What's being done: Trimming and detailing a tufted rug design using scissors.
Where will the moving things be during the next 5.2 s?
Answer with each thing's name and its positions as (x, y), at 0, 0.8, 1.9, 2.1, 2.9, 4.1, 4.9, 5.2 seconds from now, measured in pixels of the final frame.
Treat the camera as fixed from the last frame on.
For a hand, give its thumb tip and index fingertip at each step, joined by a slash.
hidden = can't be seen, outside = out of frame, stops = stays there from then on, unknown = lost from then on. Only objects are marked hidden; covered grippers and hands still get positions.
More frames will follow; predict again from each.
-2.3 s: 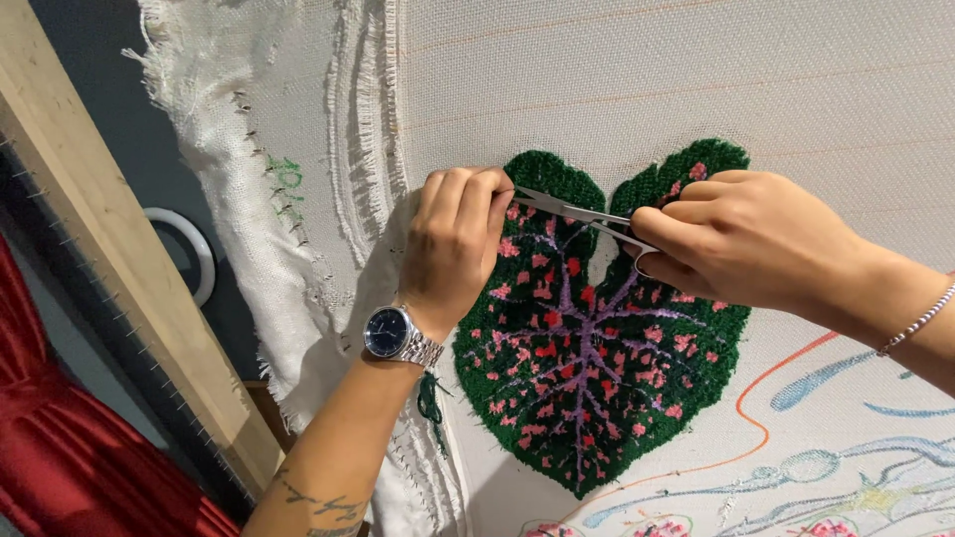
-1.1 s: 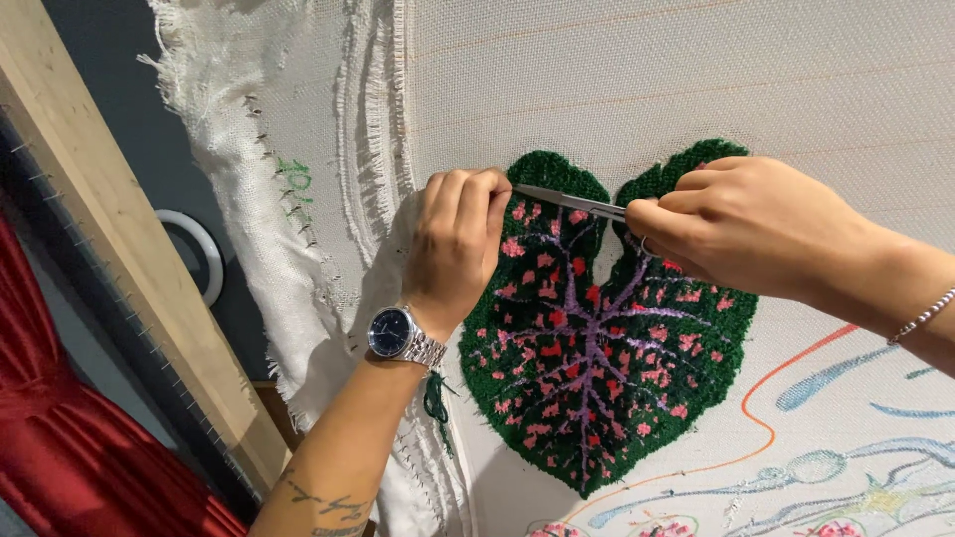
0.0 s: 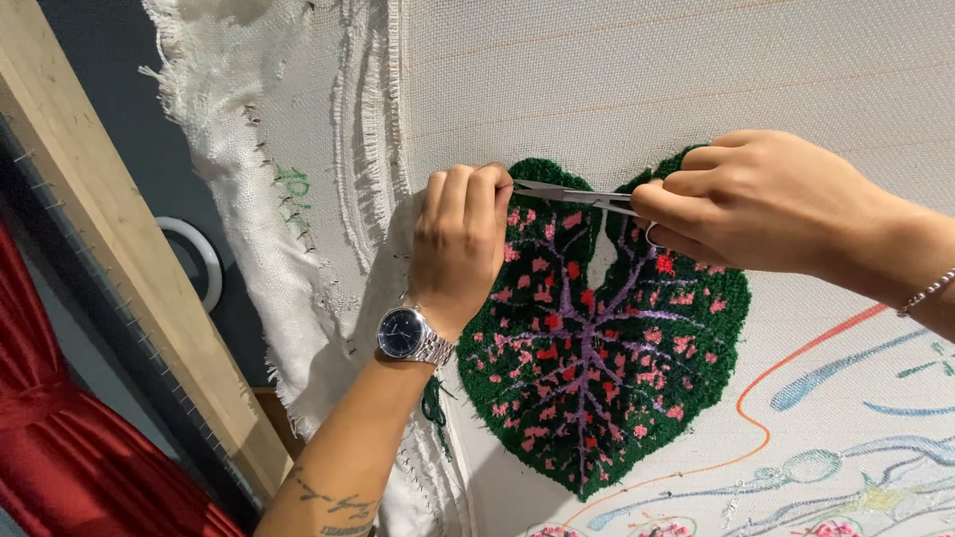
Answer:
silver metal scissors: (604, 200) (607, 198) (600, 200) (590, 198) (592, 190) (592, 195) (608, 221) (624, 224)
left hand: (506, 188)/(502, 182) (507, 189)/(498, 176) (495, 201)/(492, 191) (496, 198)/(490, 191) (488, 204)/(488, 163) (492, 201)/(489, 159) (497, 205)/(497, 159) (498, 178)/(495, 172)
right hand: (657, 235)/(653, 208) (667, 235)/(680, 206) (665, 238)/(678, 198) (648, 236)/(651, 195) (649, 222)/(642, 189) (654, 227)/(637, 195) (677, 260)/(683, 212) (683, 269)/(694, 216)

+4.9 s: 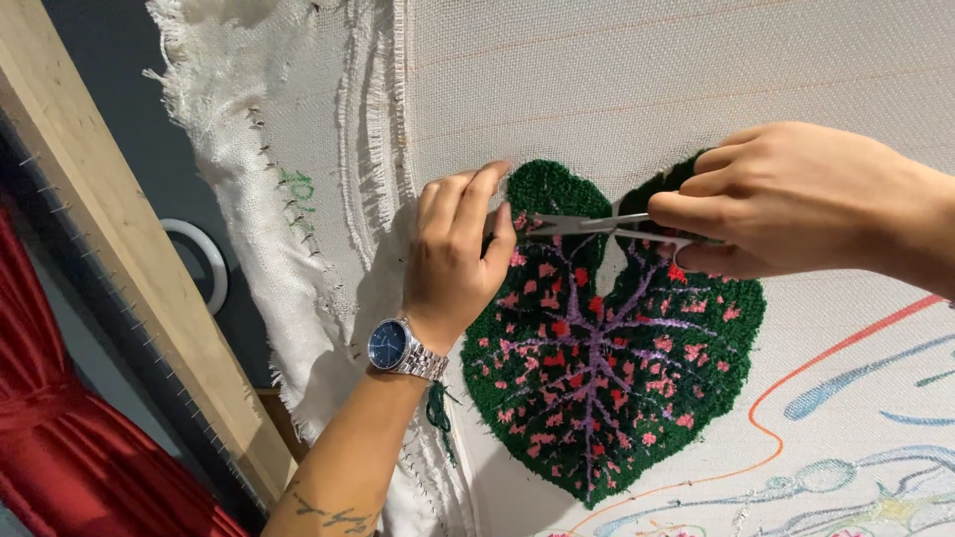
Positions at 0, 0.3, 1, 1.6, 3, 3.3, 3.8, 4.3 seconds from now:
silver metal scissors: (616, 224) (632, 227) (625, 242) (620, 244) (634, 243) (645, 227) (609, 273) (603, 269)
left hand: (504, 208)/(504, 162) (505, 181)/(502, 175) (571, 355)/(568, 297) (626, 336)/(597, 241) (636, 339)/(602, 252) (538, 242)/(533, 218) (509, 251)/(500, 226) (516, 240)/(508, 229)
right hand: (686, 263)/(692, 215) (692, 272)/(703, 219) (687, 292)/(679, 235) (678, 294)/(651, 239) (691, 299)/(716, 258) (687, 288)/(729, 256) (648, 325)/(672, 287) (635, 322)/(663, 285)

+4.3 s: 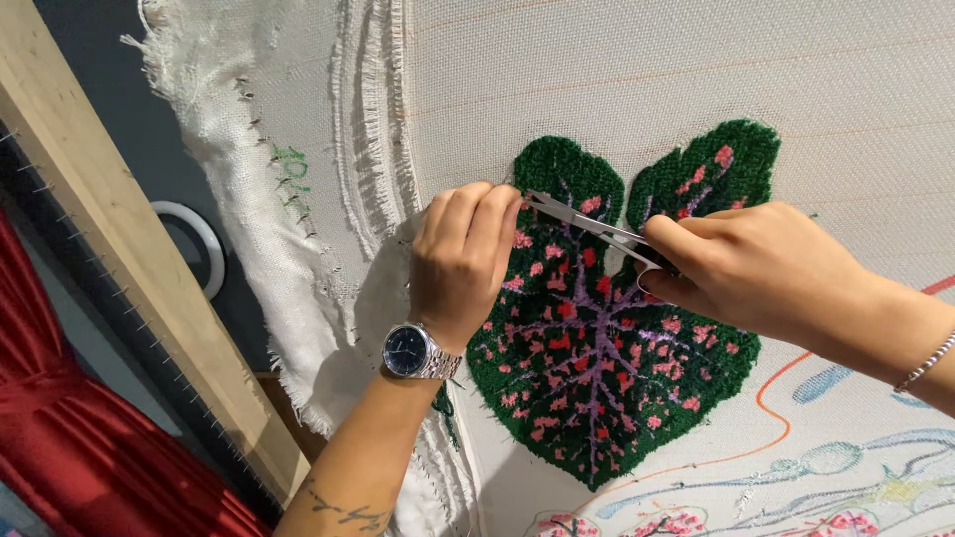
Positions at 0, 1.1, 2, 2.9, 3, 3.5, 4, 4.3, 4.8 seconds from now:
silver metal scissors: (609, 233) (615, 230) (600, 223) (598, 215) (597, 213) (612, 220) (607, 211) (599, 226) (598, 225)
left hand: (517, 201)/(508, 188) (513, 198)/(496, 178) (507, 190)/(500, 180) (496, 176)/(490, 171) (500, 177)/(493, 172) (507, 195)/(501, 171) (497, 180)/(495, 171) (500, 178)/(496, 173) (493, 174)/(488, 173)
right hand: (641, 289)/(673, 250) (646, 284)/(680, 246) (637, 268)/(659, 249) (641, 259)/(666, 234) (639, 258)/(662, 230) (649, 267)/(688, 241) (651, 254)/(677, 227) (635, 272)/(668, 242) (627, 280)/(658, 240)

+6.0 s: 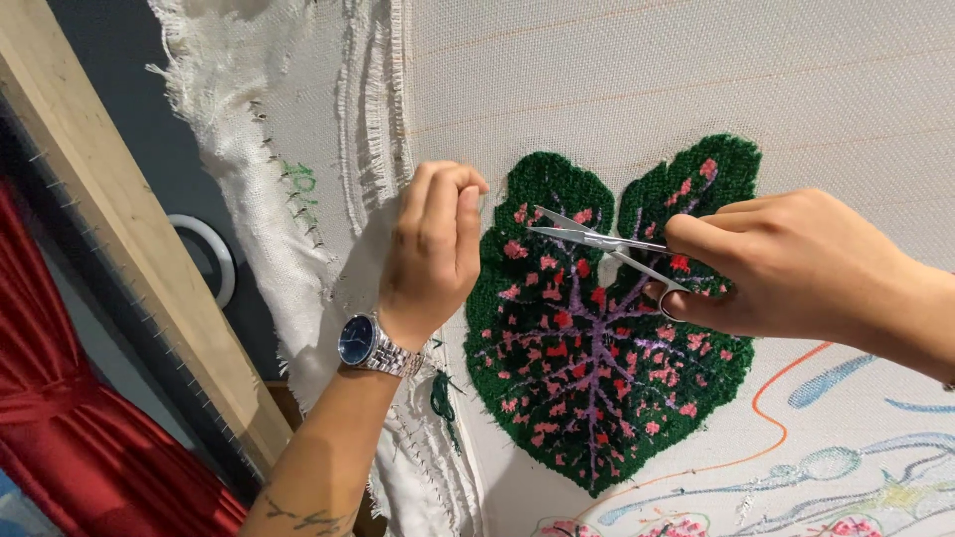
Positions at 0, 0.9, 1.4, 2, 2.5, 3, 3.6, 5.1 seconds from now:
silver metal scissors: (618, 245) (622, 225) (659, 223) (659, 281) (636, 279) (643, 290) (627, 289) (640, 279)
left hand: (471, 189)/(478, 189) (501, 191)/(492, 193) (611, 397)/(624, 325) (624, 390)/(613, 308) (645, 367)/(620, 278) (650, 382)/(631, 299) (645, 379)/(616, 294) (537, 274)/(526, 250)
right hand: (670, 304)/(697, 252) (670, 286)/(703, 243) (710, 283)/(740, 245) (707, 343)/(721, 297) (667, 325)/(683, 295) (686, 341)/(721, 317) (673, 342)/(682, 297) (694, 315)/(725, 291)

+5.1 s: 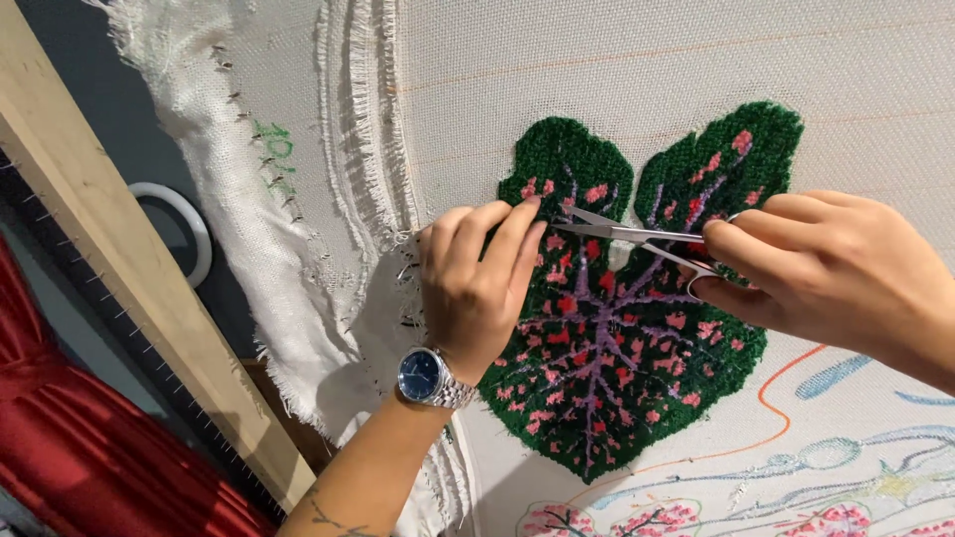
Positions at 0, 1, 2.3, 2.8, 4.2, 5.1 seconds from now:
silver metal scissors: (648, 237) (622, 219) (619, 233) (618, 224) (674, 264) (678, 269)
left hand: (540, 227)/(531, 199) (527, 205)/(520, 192) (515, 214)/(508, 200) (520, 209)/(516, 202) (561, 251)/(567, 234) (584, 249)/(582, 237)
right hand: (701, 278)/(739, 254) (680, 261)/(682, 231) (678, 275)/(690, 235) (656, 265)/(672, 232) (737, 308)/(748, 271) (737, 313)/(744, 277)

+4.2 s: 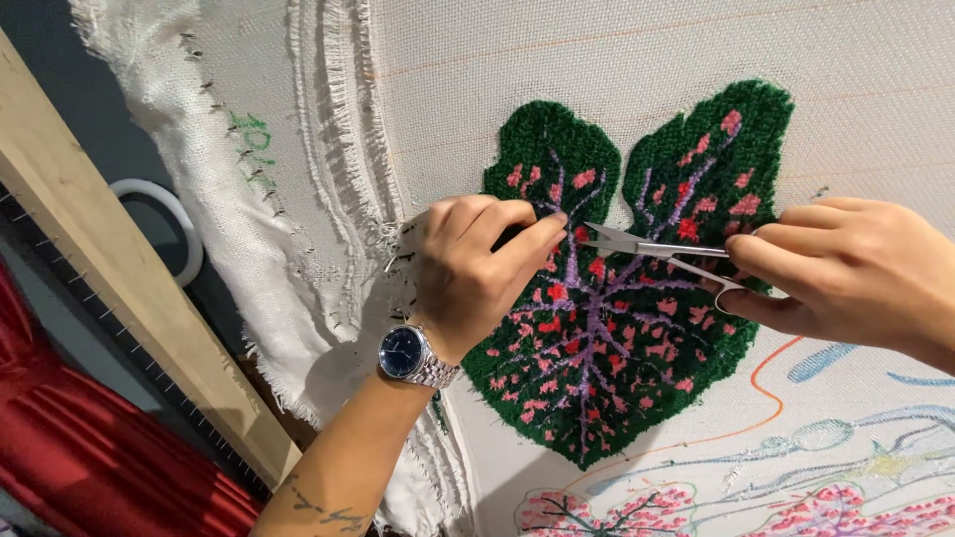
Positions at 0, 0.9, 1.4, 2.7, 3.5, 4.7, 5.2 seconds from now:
silver metal scissors: (668, 251) (673, 255) (672, 256) (688, 257) (669, 271) (681, 277) (675, 267)
left hand: (552, 241)/(558, 223) (576, 238)/(573, 225) (580, 238)/(575, 228) (592, 267)/(580, 255) (573, 261)/(570, 252) (567, 279)/(559, 263) (578, 257)/(576, 246)
right hand: (734, 294)/(744, 256) (733, 298)/(740, 262) (732, 297)/(740, 264) (750, 295)/(761, 264) (730, 307)/(737, 276) (741, 304)/(749, 271) (735, 299)/(747, 268)

